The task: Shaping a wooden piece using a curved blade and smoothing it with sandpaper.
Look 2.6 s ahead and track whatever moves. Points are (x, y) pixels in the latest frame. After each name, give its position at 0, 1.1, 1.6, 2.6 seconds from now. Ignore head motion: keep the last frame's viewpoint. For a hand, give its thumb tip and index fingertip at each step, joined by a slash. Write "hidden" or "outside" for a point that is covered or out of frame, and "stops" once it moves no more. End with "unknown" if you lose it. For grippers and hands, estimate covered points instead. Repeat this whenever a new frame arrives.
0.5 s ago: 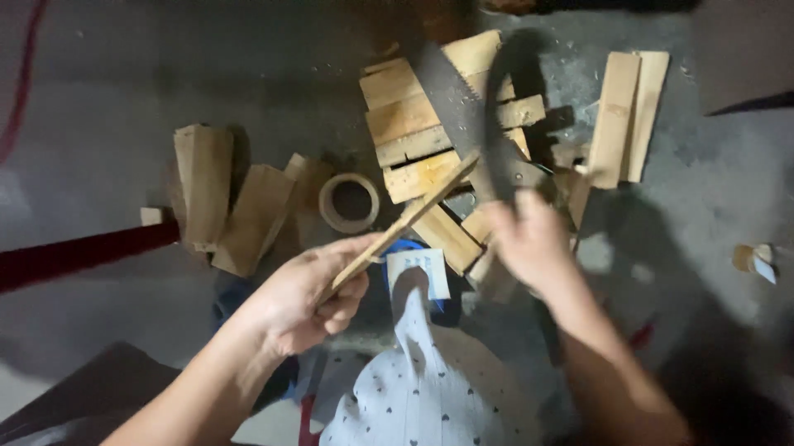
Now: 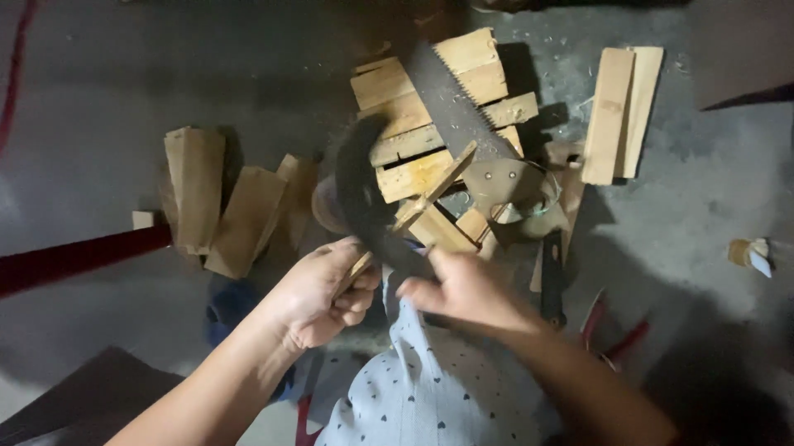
black curved sickle blade: (362, 211) (384, 207) (350, 190) (394, 177)
left hand: (377, 255)/(389, 251) (367, 250)/(396, 241) (355, 271)/(385, 240) (357, 249)/(386, 246)
right hand: (405, 281)/(440, 274) (426, 277)/(458, 271) (419, 269)/(441, 266) (421, 257)/(440, 266)

